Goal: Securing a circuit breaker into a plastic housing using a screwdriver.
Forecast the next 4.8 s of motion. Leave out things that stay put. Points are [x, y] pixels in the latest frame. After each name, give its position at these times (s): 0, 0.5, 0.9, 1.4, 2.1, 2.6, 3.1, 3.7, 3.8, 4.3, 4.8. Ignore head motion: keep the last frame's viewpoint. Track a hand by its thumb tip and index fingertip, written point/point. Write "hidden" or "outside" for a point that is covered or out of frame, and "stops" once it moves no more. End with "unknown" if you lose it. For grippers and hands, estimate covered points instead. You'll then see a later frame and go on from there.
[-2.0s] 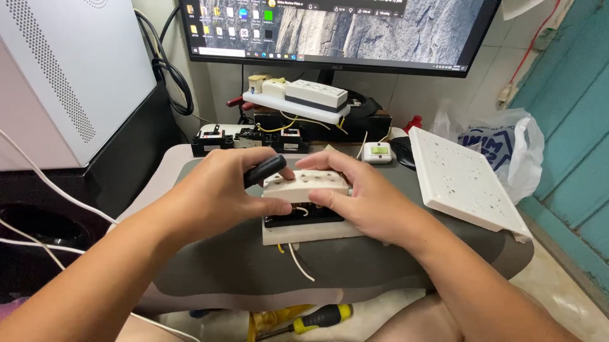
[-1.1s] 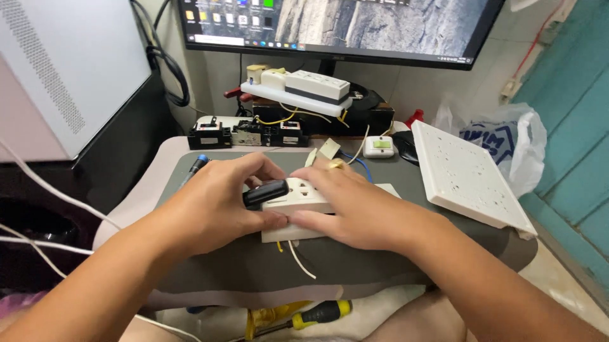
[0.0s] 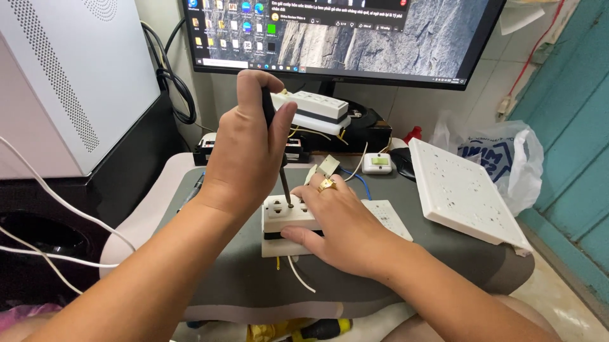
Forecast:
black-handled screwdriver: [277, 147] [291, 151] [295, 161] stops
left hand: [287, 105]/[275, 95] [316, 134]/[299, 112] [311, 136]/[317, 144] [323, 125]/[303, 129] [315, 133]/[323, 129] [317, 151]/[334, 139] [328, 126]/[302, 133] [325, 137]/[307, 129] [320, 123]/[305, 125] [302, 128]/[330, 123] [304, 115]/[331, 122]
right hand: [284, 233]/[294, 203] [285, 233]/[296, 199] [286, 234]/[299, 204] [286, 233]/[298, 206] [287, 234]/[297, 200] [287, 234]/[299, 204] [286, 234]/[306, 220] [286, 234]/[300, 208] [287, 234]/[301, 211] [286, 234]/[297, 200] [287, 233]/[299, 203]

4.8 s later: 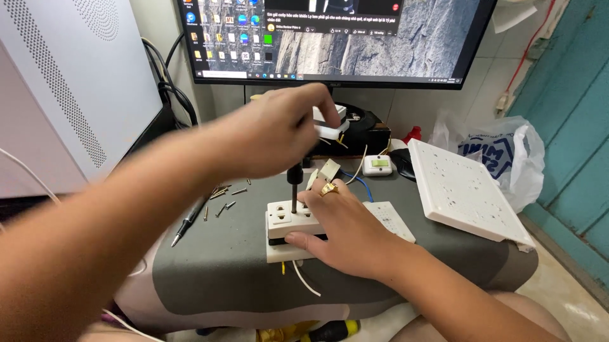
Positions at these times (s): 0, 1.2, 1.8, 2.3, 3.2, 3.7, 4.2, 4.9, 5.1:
black-handled screwdriver: [295, 170] [292, 185] [293, 168] [291, 159] [249, 184] [277, 178] [285, 155] [245, 205] [249, 206]
white three-outlet socket cover: [305, 216] [307, 214] [306, 215] [307, 215] [325, 179] [334, 177] [327, 178] [332, 181] [334, 188]
left hand: [303, 124]/[330, 128] [289, 108]/[302, 99] [306, 108]/[306, 114] [309, 112]/[298, 129] [276, 192]/[277, 199] [315, 195]/[303, 147] [328, 172]/[308, 170] [311, 165]/[304, 187] [318, 186]/[328, 184]
right hand: [291, 238]/[302, 207] [291, 237]/[301, 203] [287, 238]/[295, 206] [294, 237]/[295, 200] [319, 185]/[314, 166] [337, 162]/[321, 177] [328, 163]/[312, 182] [318, 186]/[347, 178] [322, 199]/[354, 181]

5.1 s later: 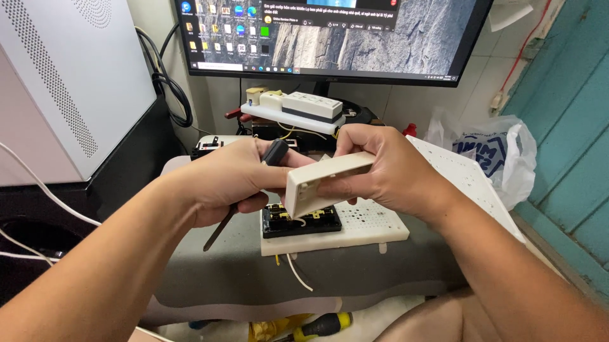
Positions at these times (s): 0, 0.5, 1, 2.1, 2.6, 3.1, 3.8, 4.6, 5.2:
black-handled screwdriver: [242, 198] [252, 187] [235, 150] [232, 197] [231, 197] [230, 199] [229, 199] [269, 181] [303, 181]
white three-outlet socket cover: [328, 181] [328, 192] [306, 195] [363, 154] [360, 131] [302, 203] [297, 210] [302, 207] [304, 210]
left hand: [312, 179]/[322, 177] [317, 180]/[290, 199] [257, 151]/[246, 178] [236, 205]/[218, 218] [235, 207]/[220, 219] [235, 207]/[220, 219] [233, 208]/[220, 220] [277, 189]/[270, 193] [310, 189]/[295, 197]
right hand: [315, 192]/[348, 174] [323, 194]/[339, 184] [329, 198]/[288, 181] [373, 151]/[372, 119] [368, 139]/[363, 117] [283, 226]/[272, 188] [278, 231]/[263, 191] [301, 218]/[301, 193] [302, 224]/[302, 203]

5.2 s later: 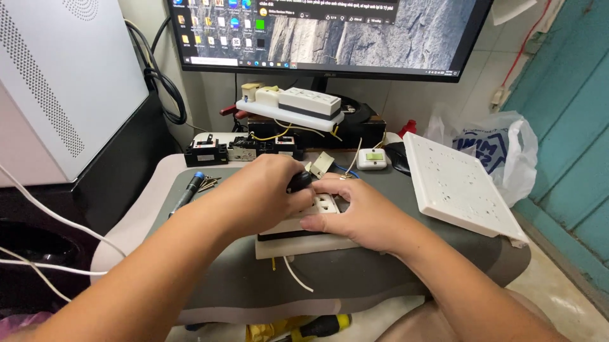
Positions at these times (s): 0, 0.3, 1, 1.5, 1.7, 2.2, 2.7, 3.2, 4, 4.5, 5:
black-handled screwdriver: [299, 181] [301, 181] [294, 154] [312, 158] [318, 151] [319, 151] [323, 154] [324, 154] [318, 159] [310, 193] [227, 141]
left hand: [306, 190]/[291, 198] [308, 197]/[298, 199] [313, 75]/[297, 76] [328, 96]/[315, 105] [346, 116]/[349, 99] [336, 111]/[342, 99] [351, 127]/[349, 105] [335, 116]/[358, 99] [339, 120]/[348, 124] [333, 100]/[354, 113] [232, 137]/[231, 139]
right hand: [298, 226]/[298, 203] [295, 227]/[296, 200] [303, 232]/[296, 194] [303, 230]/[300, 194] [301, 231]/[293, 195] [302, 231]/[294, 196] [301, 231]/[294, 197] [301, 230]/[295, 196] [304, 232]/[296, 198] [295, 234]/[303, 207] [299, 239]/[300, 194]

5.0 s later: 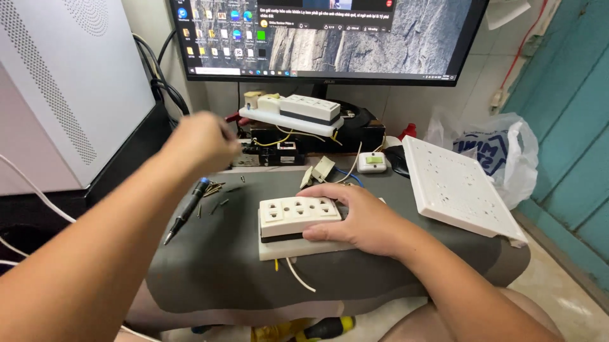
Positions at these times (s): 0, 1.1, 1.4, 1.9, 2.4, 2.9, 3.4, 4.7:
black-handled screwdriver: [231, 147] [256, 153] [262, 167] [256, 177] [253, 180] [242, 186] [263, 194] [275, 197]
small metal screw: [242, 179] hidden hidden hidden [289, 186] hidden hidden hidden
left hand: [236, 144]/[235, 146] [258, 180]/[252, 178] [262, 176]/[262, 179] [266, 182]/[282, 183] [281, 182]/[290, 170] [260, 200]/[266, 191] [277, 207]/[279, 204] [279, 205]/[279, 203]
right hand: [301, 240]/[302, 197] [299, 239]/[299, 195] [299, 240]/[299, 195] [270, 210]/[276, 190] [286, 188]/[287, 186] [289, 233]/[293, 196] [278, 237]/[287, 199] [272, 241]/[287, 204]

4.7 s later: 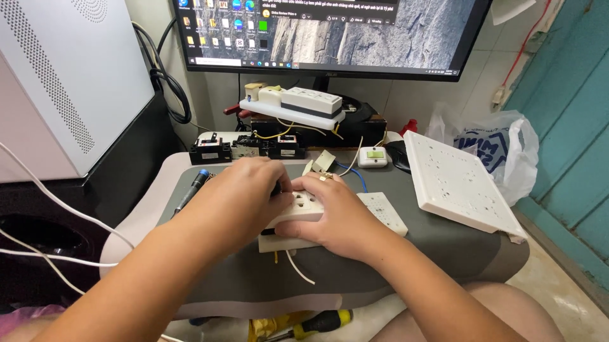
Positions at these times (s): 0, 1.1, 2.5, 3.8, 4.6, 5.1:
black-handled screwdriver: [276, 189] [276, 159] [291, 154] [287, 154] [283, 146] [285, 153]
left hand: [280, 197]/[279, 196] [273, 58]/[270, 101] [305, 133]/[323, 136] [297, 102]/[314, 97] [300, 83]/[309, 88] [313, 111]/[288, 109]
right hand: [273, 233]/[287, 196] [278, 230]/[285, 193] [279, 231]/[284, 195] [278, 229]/[285, 195] [277, 205]/[285, 179] [270, 184]/[301, 191]

